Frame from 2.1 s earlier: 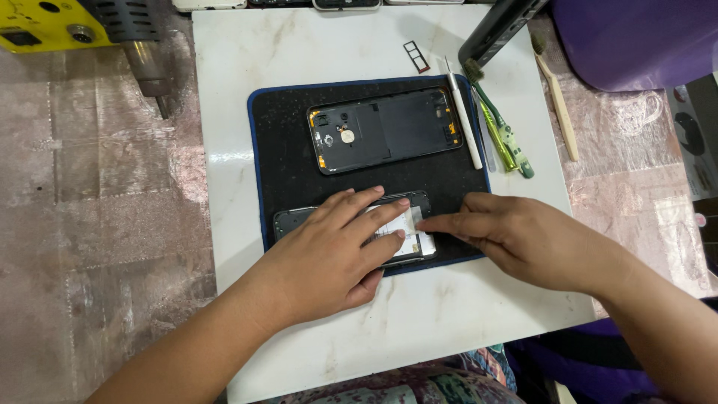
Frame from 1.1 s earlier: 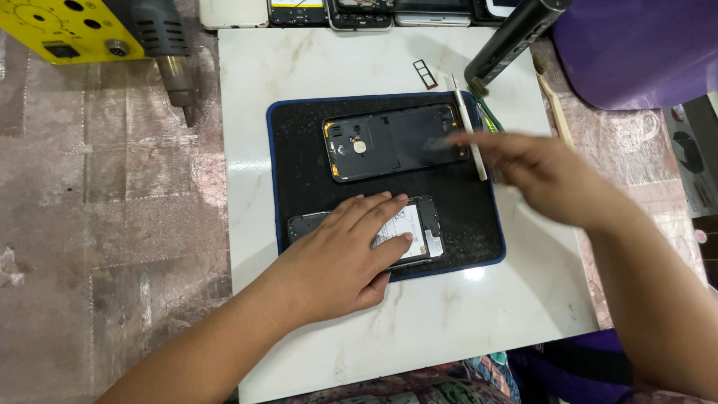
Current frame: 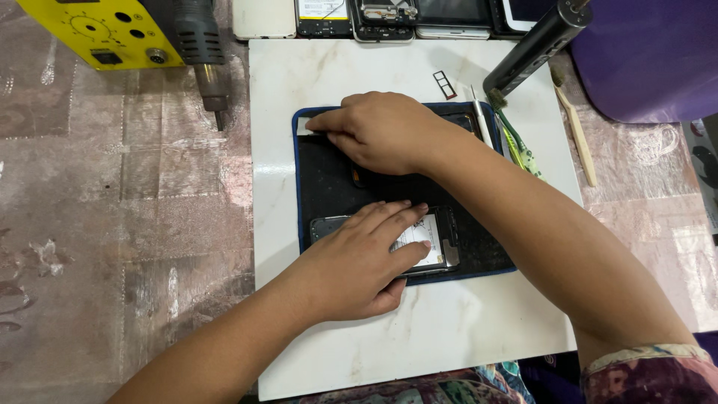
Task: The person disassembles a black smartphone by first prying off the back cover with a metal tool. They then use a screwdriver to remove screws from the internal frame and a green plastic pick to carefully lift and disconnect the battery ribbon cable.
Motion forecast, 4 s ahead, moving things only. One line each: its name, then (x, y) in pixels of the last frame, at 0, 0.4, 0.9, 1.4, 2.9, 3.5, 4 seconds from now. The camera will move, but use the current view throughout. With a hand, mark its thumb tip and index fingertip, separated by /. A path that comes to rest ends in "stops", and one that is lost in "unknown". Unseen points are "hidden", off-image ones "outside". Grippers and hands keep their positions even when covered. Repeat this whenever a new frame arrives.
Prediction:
green precision screwdriver: (512, 147) (512, 147) (512, 147) (512, 147) (529, 197) (492, 173) (494, 172)
left hand: (397, 284)/(420, 246) (398, 284)/(424, 245) (402, 279)/(421, 244) (410, 280)/(421, 243) stops
right hand: (331, 137)/(309, 126) (331, 147)/(301, 120) (425, 154)/(407, 124) (545, 232)/(541, 214) (527, 194)/(548, 184) (462, 195)/(500, 148) (462, 197)/(504, 156)

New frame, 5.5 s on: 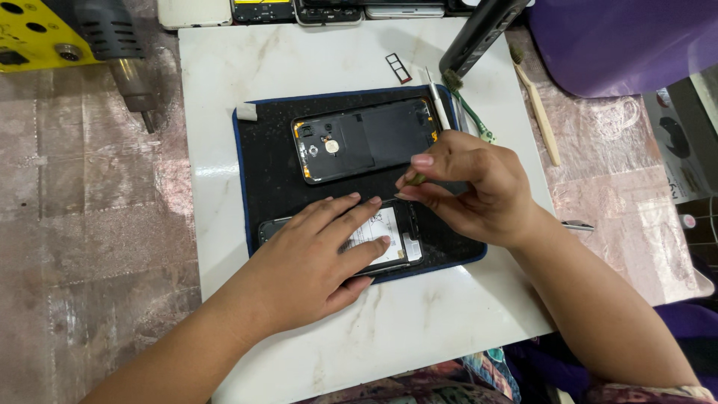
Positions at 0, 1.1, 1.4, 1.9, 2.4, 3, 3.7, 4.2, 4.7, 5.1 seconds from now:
green precision screwdriver: (417, 177) (423, 188) (425, 191) (428, 183) (420, 192) (422, 193) (417, 190) (415, 190) hidden hidden
left hand: (368, 284)/(383, 243) (367, 284)/(385, 245) (367, 282)/(384, 243) (367, 283)/(383, 242) (367, 281)/(384, 242) (368, 284)/(386, 243) (350, 375)/(340, 340) (259, 351)/(248, 338) (239, 362)/(224, 355) (233, 361)/(217, 360)
right hand: (407, 188)/(424, 166) (437, 213)/(419, 204) (423, 204)/(426, 179) (433, 185)/(429, 159) (427, 193)/(420, 174) (429, 197)/(423, 179) (422, 196)/(424, 177) (419, 198)/(424, 173) (410, 200)/(413, 179) (402, 208)/(402, 180)

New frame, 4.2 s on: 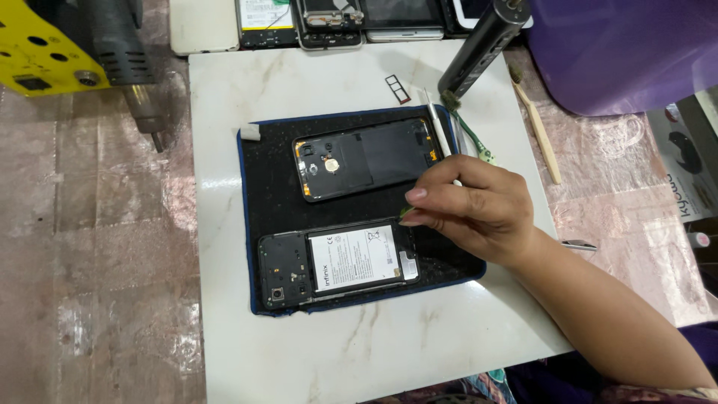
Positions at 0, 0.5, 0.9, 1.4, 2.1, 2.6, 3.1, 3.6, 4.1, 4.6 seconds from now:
green precision screwdriver: (407, 211) hidden hidden hidden hidden (401, 220) (409, 212) (407, 216) stops
left hand: (260, 369)/(250, 355) (241, 380)/(227, 373) (235, 379)/(220, 377) (227, 375)/(206, 381) (339, 289)/(324, 285) (383, 224)/(386, 212) (381, 233)/(383, 224) stops
right hand: (413, 218)/(414, 195) (404, 220)/(403, 200) (396, 228)/(393, 202) (382, 234)/(375, 210) (419, 254)/(408, 226) (405, 225)/(399, 204) (412, 216)/(406, 190) (414, 227)/(410, 206) (407, 241)/(408, 217) (410, 226)/(402, 205)

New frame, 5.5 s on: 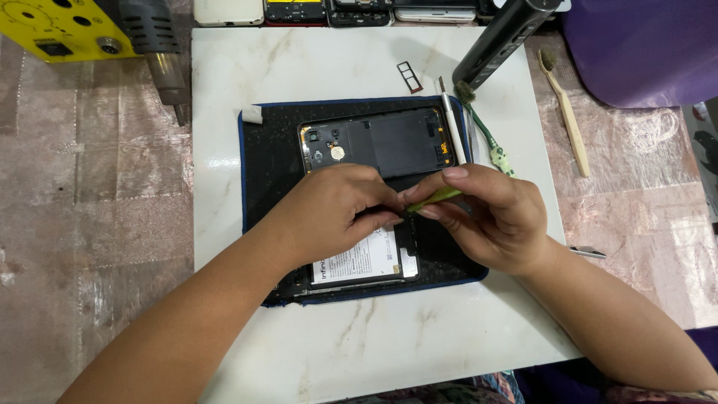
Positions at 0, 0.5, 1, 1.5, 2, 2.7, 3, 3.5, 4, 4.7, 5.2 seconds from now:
green precision screwdriver: (436, 198) (447, 186) (446, 184) (436, 199) (434, 204) (431, 212) (429, 215) stops
right hand: (430, 210)/(445, 173) (431, 198)/(443, 157) (430, 197)/(441, 157) (428, 203)/(438, 182) (423, 228)/(443, 219) (447, 218)/(432, 218) (434, 232)/(439, 228) (421, 238)/(427, 223) (423, 237)/(422, 214) (429, 236)/(436, 212) (441, 220)/(430, 219)

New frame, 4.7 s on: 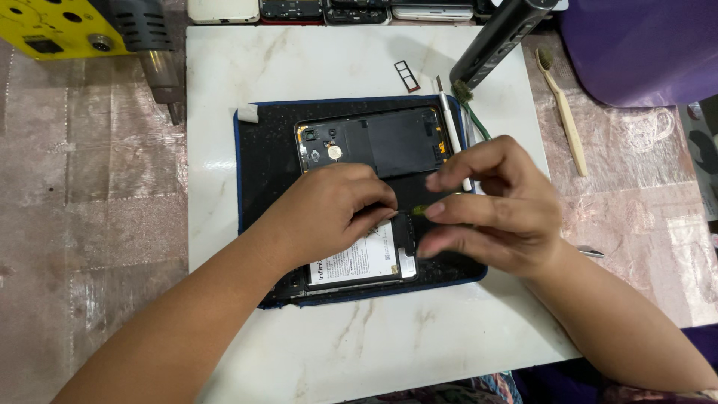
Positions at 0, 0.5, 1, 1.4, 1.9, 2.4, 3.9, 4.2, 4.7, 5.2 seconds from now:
green precision screwdriver: (423, 210) (421, 213) (424, 205) (423, 200) (422, 202) (416, 210) (428, 209) (421, 196) (447, 181) (477, 181)
left hand: (392, 219)/(388, 206) (391, 220)/(385, 209) (393, 213)/(389, 204) (346, 147)/(348, 141) (383, 193)/(388, 179) (395, 223)/(398, 210) (394, 224)/(394, 213) (393, 224)/(395, 213) (395, 222)/(396, 213) (380, 181)/(378, 173)
right hand: (426, 235)/(432, 211) (438, 219)/(427, 218) (430, 207)/(433, 193) (428, 225)/(429, 187) (433, 203)/(425, 189) (434, 222)/(429, 211) (422, 227)/(425, 216) (413, 221)/(424, 176) (431, 200)/(449, 157) (452, 198)/(505, 154)

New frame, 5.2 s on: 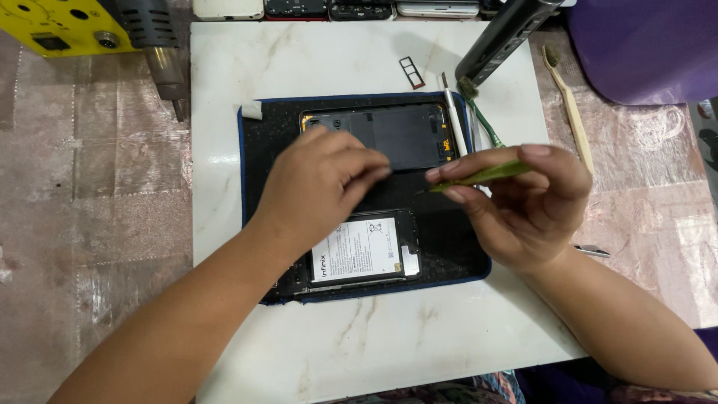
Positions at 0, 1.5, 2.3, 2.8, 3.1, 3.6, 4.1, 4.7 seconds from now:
green precision screwdriver: (482, 176) (442, 204) hidden hidden (457, 215) hidden hidden (430, 230)
left hand: (383, 177)/(381, 169) (385, 274)/(398, 212) (426, 248)/(439, 230) (428, 238)/(440, 223) (434, 241)/(426, 224) (419, 243)/(432, 226) (431, 253)/(434, 217) (432, 255)/(439, 222)
right hand: (457, 194)/(512, 148) (435, 222)/(439, 190) (451, 251)/(444, 248) (438, 255)/(442, 226) (436, 247)/(444, 223) (440, 263)/(425, 243) (462, 232)/(437, 229) (447, 235)/(442, 217)

